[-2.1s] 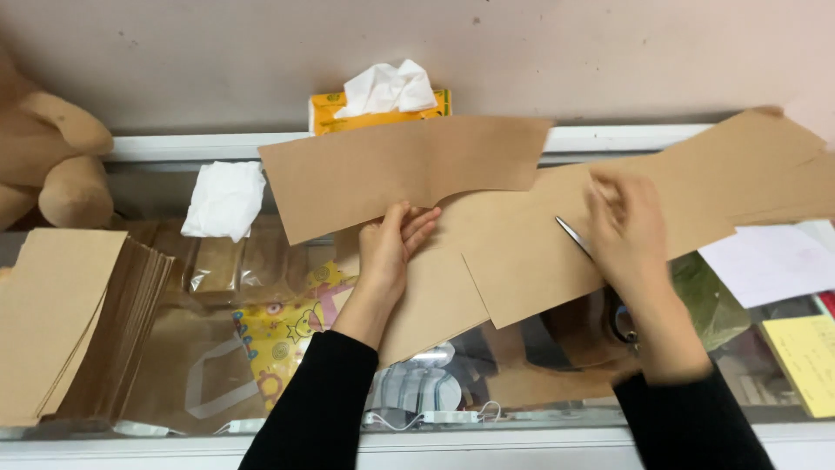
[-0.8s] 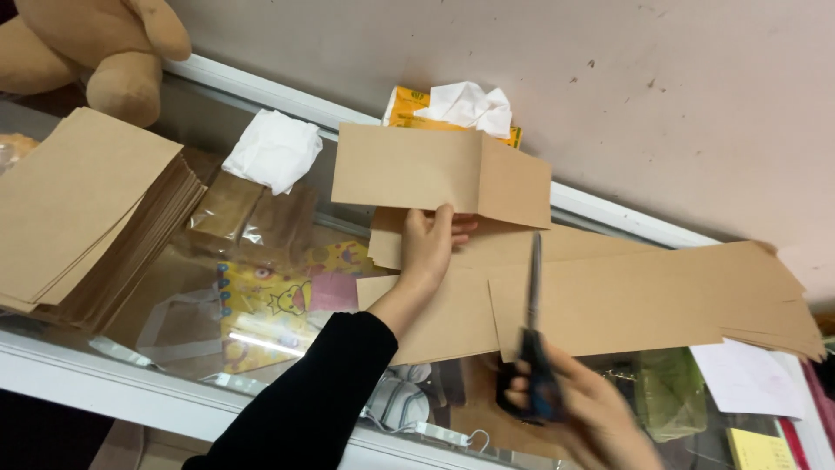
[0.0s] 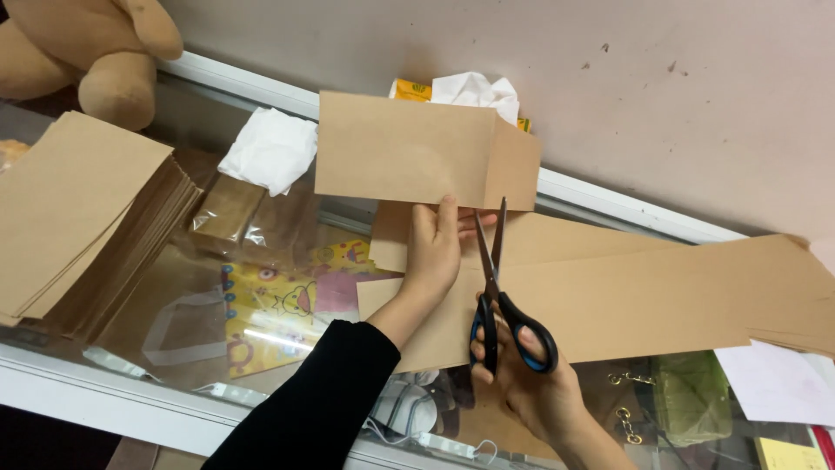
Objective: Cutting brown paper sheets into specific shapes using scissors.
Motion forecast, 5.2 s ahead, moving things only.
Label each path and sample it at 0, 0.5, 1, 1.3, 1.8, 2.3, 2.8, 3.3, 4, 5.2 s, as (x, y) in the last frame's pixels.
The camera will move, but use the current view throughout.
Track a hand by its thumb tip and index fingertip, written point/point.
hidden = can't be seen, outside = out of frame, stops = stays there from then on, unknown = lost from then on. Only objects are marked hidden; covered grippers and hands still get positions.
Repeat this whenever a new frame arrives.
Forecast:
black and blue scissors: (497, 298) (523, 289) (525, 287) (528, 285) (523, 283) (521, 283) (507, 286) (510, 286) (507, 286) (514, 283)
creased brown paper sheet: (424, 151) (440, 169) (443, 171) (443, 176) (439, 176) (435, 180) (436, 197) (432, 198) (431, 196) (428, 202)
left hand: (449, 194)/(470, 209) (483, 224)/(506, 243) (490, 224)/(525, 250) (494, 227)/(528, 250) (489, 228)/(523, 250) (485, 227)/(518, 244) (491, 214)/(509, 239) (493, 218)/(514, 237) (491, 219)/(509, 245) (502, 232)/(523, 268)
right hand: (521, 329)/(480, 298) (528, 323)/(502, 288) (531, 323)/(503, 288) (533, 319)/(506, 291) (527, 315)/(506, 296) (521, 315)/(501, 298) (510, 326)/(491, 299) (515, 326)/(496, 300) (508, 327)/(494, 291) (513, 325)/(499, 287)

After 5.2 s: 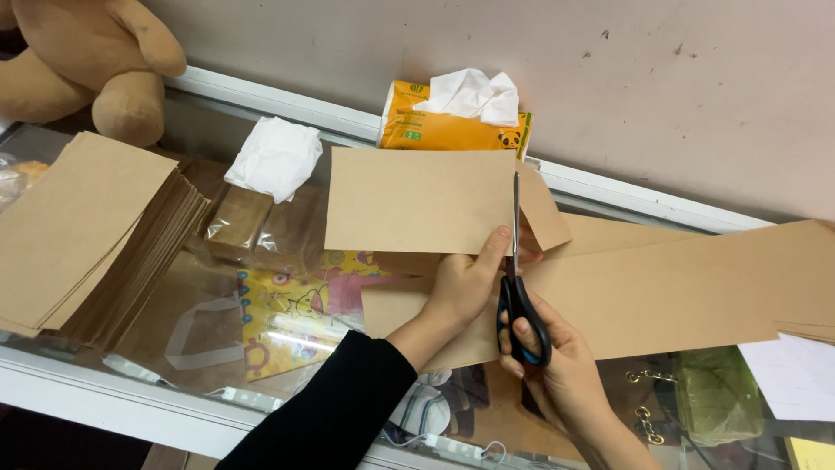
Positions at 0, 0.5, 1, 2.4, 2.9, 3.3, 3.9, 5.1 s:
black and blue scissors: (517, 279) (517, 279) (526, 275) (507, 294) (507, 299) (487, 329) (513, 313) (594, 247)
creased brown paper sheet: (428, 201) (429, 200) (435, 204) (432, 178) (492, 240) (482, 238) (495, 235) (50, 215)
cut brown paper piece: hidden hidden hidden (537, 233) (537, 233) (537, 233) (545, 236) (67, 228)
left hand: (504, 228)/(527, 264) (503, 229)/(518, 247) (509, 235)/(524, 261) (462, 213)/(461, 196) (471, 235)/(485, 219) (474, 236)/(473, 208) (481, 242)/(480, 206) outside
right hand: (518, 323)/(505, 284) (518, 322)/(507, 283) (532, 312)/(507, 291) (492, 347)/(513, 286) (488, 351)/(510, 289) (469, 379)/(493, 312) (504, 356)/(516, 299) (571, 278)/(605, 248)

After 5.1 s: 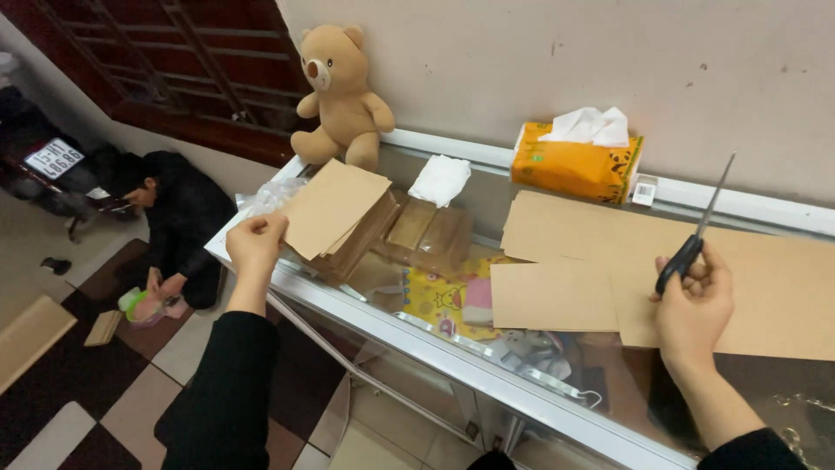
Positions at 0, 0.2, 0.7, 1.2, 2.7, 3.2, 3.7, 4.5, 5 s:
black and blue scissors: (691, 243) (695, 245) (719, 250) (812, 421) outside stops
cut brown paper piece: (337, 211) (341, 215) (346, 227) (346, 227) hidden hidden hidden hidden hidden
brown paper strip: (744, 300) (744, 300) (744, 300) (744, 300) (744, 300) (744, 300) (739, 317) (614, 237) (626, 243)
left hand: (284, 220)/(279, 223) (286, 218)/(273, 221) outside unknown
right hand: (669, 268)/(705, 245) (665, 265)/(706, 248) (688, 274)/(733, 251) (804, 467)/outside (688, 295)/(830, 319) (744, 321)/outside (744, 326)/(802, 337) (610, 300)/(614, 280) (650, 279)/(681, 275)

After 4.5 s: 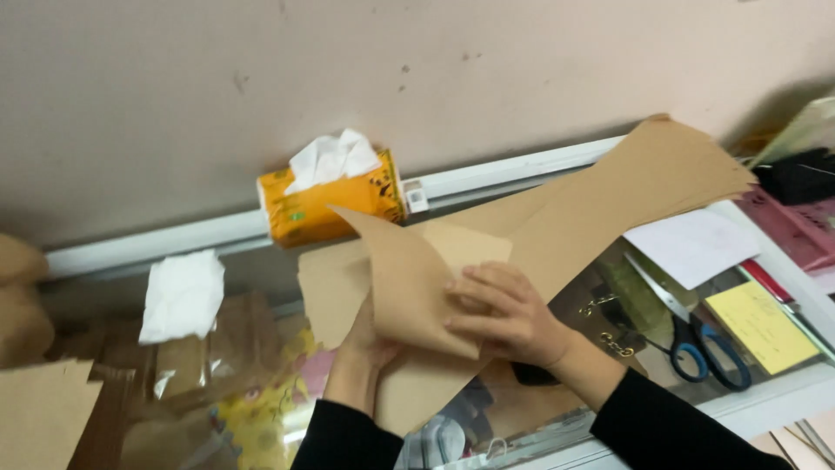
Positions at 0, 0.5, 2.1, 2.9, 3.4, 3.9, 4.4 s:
brown paper strip: (424, 285) (430, 268) (451, 283) (462, 293) (463, 295) (470, 302) (489, 257)
left hand: (337, 251)/(411, 253) (429, 271)/(430, 256) (418, 260)/(426, 257) (436, 269)/(443, 269) (443, 268)/(448, 260) (452, 274)/(453, 262) (450, 284)/(448, 274)
right hand: (454, 347)/(446, 322) (468, 291)/(488, 272) unknown

